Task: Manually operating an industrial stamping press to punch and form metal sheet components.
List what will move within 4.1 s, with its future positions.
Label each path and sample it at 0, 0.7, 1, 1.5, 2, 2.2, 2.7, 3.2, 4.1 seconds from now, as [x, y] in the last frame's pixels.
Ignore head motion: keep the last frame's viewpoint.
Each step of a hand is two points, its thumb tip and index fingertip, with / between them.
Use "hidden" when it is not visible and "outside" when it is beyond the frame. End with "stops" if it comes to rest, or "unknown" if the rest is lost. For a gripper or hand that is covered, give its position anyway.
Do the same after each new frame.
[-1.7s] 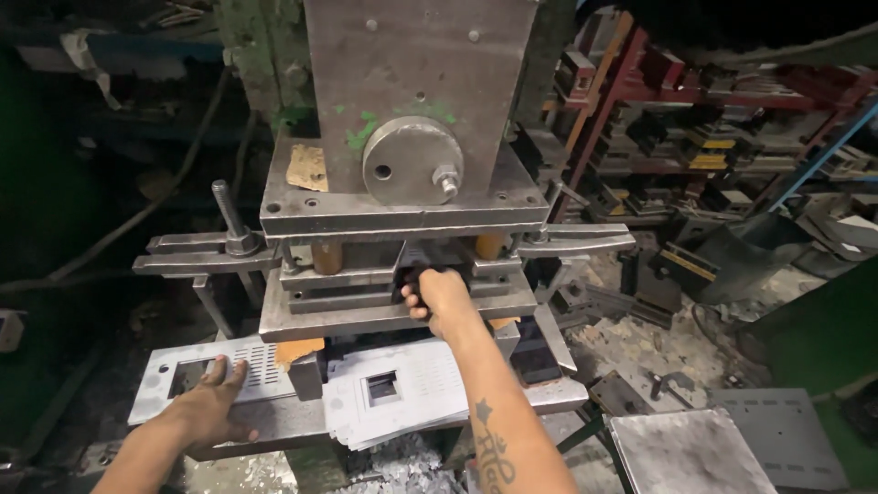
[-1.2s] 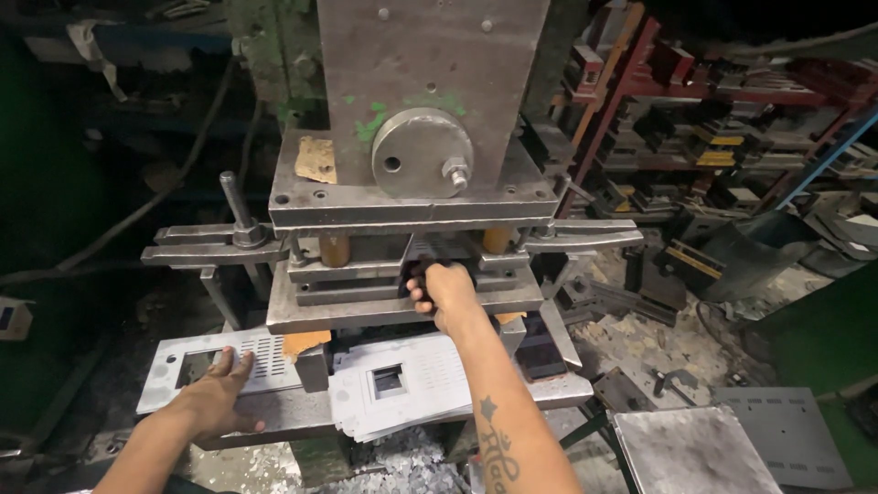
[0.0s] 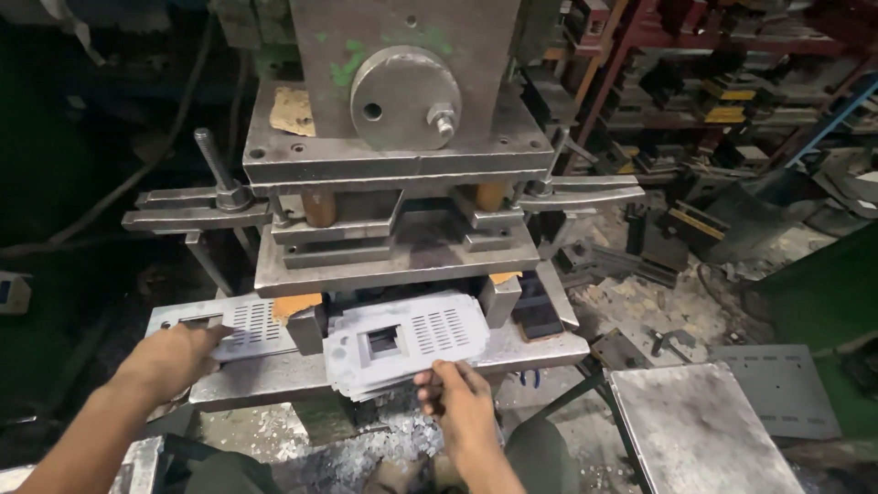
slotted metal plate with square cutout: [226, 328] [250, 383] [369, 333] [431, 225] [433, 215] [434, 214] [429, 216] [428, 220] [404, 336]
left hand: [208, 368]/[224, 331] [232, 461]/[239, 420] [317, 404]/[305, 334] [248, 409]/[229, 345] [234, 385]/[223, 349] [236, 383]/[230, 353] [235, 384]/[224, 349] [231, 389]/[229, 357] [151, 370]/[123, 390]
right hand: [439, 367]/[431, 364] [328, 475]/[319, 444] [411, 361]/[402, 355] [415, 261]/[405, 258] [424, 234]/[418, 229] [427, 232]/[415, 225] [419, 239]/[409, 227] [423, 235]/[409, 224] [434, 357]/[424, 384]

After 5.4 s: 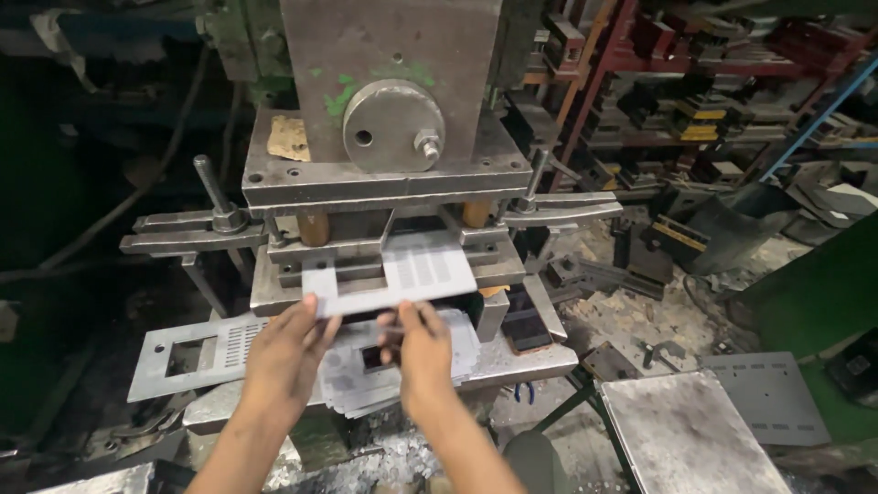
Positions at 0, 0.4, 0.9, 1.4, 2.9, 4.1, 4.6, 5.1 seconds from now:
slotted metal plate with square cutout: [390, 279] [419, 236] [420, 236] [421, 236] [394, 355] hidden hidden hidden
stack of slotted metal plates: [399, 364] [399, 364] [399, 364] [399, 364] [399, 364] [412, 373] [427, 408] [417, 383]
left hand: [307, 303]/[324, 304] [305, 339]/[321, 329] [149, 380]/[126, 403] [154, 394]/[129, 400] [151, 380]/[124, 374] [416, 328]/[387, 345] [391, 392]/[360, 415] [400, 372]/[380, 361]
right hand: [405, 306]/[394, 306] [409, 251]/[398, 247] [423, 255]/[410, 249] [423, 253]/[409, 248] [428, 382]/[418, 387] [424, 368]/[402, 381] [440, 416]/[431, 405] [428, 400]/[434, 378]

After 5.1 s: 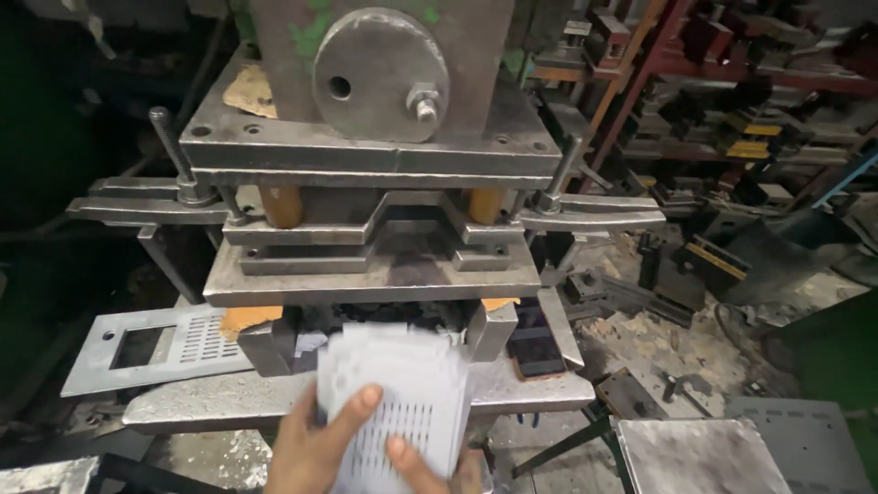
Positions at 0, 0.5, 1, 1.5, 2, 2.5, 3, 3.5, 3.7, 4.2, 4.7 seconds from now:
stack of slotted metal plates: [392, 416] [384, 346] [384, 346] [386, 336] [390, 320] [402, 307] [403, 299] [399, 321] [404, 331] [404, 321] [401, 318]
left hand: [371, 401]/[353, 381] [370, 381]/[340, 310] [379, 365]/[347, 311] [375, 368]/[353, 333] [374, 375]/[353, 322] [393, 353]/[360, 301] [396, 343]/[359, 294] [411, 344]/[359, 296] [409, 353]/[366, 294] [395, 348]/[347, 279] [390, 347]/[330, 269]
right hand: [403, 438]/[418, 407] [383, 394]/[403, 340] [383, 366]/[402, 309] [380, 362]/[410, 325] [385, 363]/[413, 322] [410, 343]/[434, 313] [406, 334]/[437, 291] [399, 350]/[435, 283] [393, 364]/[422, 319] [406, 358]/[436, 304] [401, 354]/[456, 308]

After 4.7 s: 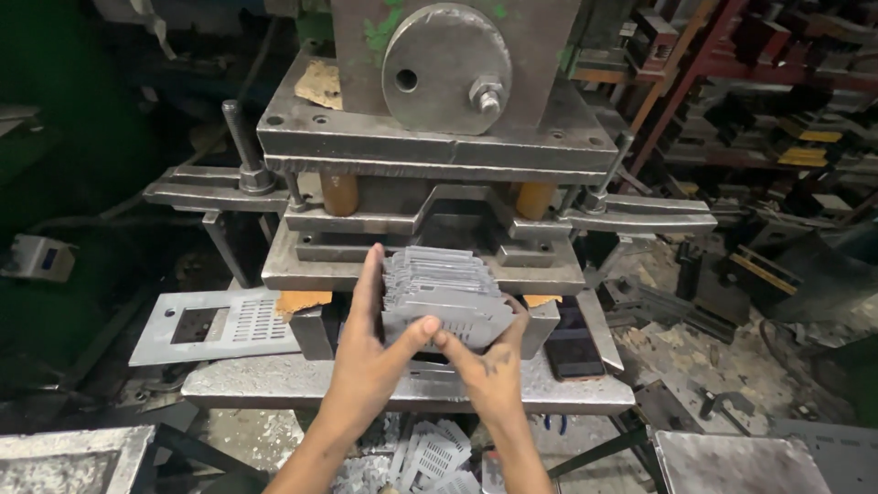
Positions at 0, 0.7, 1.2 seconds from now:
left hand: [435, 328]/[378, 253] [436, 354]/[387, 263] [423, 323]/[375, 258]
right hand: [441, 340]/[495, 299] [440, 357]/[461, 308] [438, 331]/[472, 295]

